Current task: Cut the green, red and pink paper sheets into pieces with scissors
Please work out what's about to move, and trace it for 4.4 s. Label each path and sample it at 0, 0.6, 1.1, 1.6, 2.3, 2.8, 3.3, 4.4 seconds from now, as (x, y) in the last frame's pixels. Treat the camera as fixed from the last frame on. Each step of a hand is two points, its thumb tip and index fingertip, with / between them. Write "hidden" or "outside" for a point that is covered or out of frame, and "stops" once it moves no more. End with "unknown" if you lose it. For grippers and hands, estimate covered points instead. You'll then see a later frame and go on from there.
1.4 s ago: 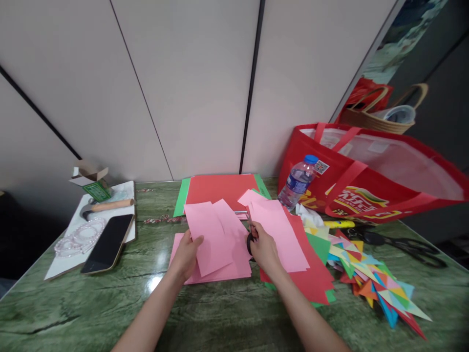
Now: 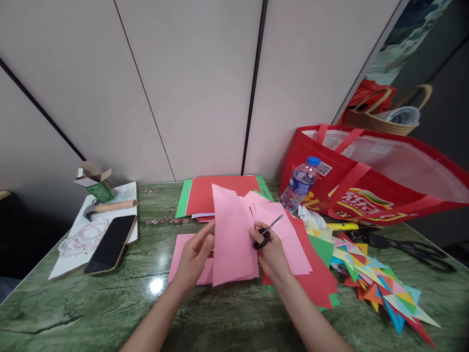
black-handled scissors: (265, 233) (240, 243) (243, 240) (294, 226) (257, 241) (257, 239) (264, 234) (247, 254)
pink paper piece: (232, 237) (286, 240) (293, 240) (266, 235) (290, 240) stops
pink paper piece: (249, 220) (283, 247) (287, 247) (275, 224) hidden hidden hidden hidden
folded pink paper sheet: (205, 256) (205, 256) (205, 256) (205, 256) (212, 255) (217, 251) (211, 233) (209, 228)
left hand: (214, 236)/(217, 222) (212, 242)/(212, 225) (224, 291)/(230, 256) (220, 280)/(228, 259) (218, 279)/(226, 262) (213, 258)/(218, 263) (190, 228)/(192, 222) (192, 229)/(190, 223)
right hand: (250, 229)/(256, 226) (254, 233)/(250, 230) (258, 231)/(257, 228) (280, 226)/(282, 215) (253, 245)/(247, 235) (254, 246)/(248, 236) (247, 234)/(250, 223) (235, 249)/(236, 238)

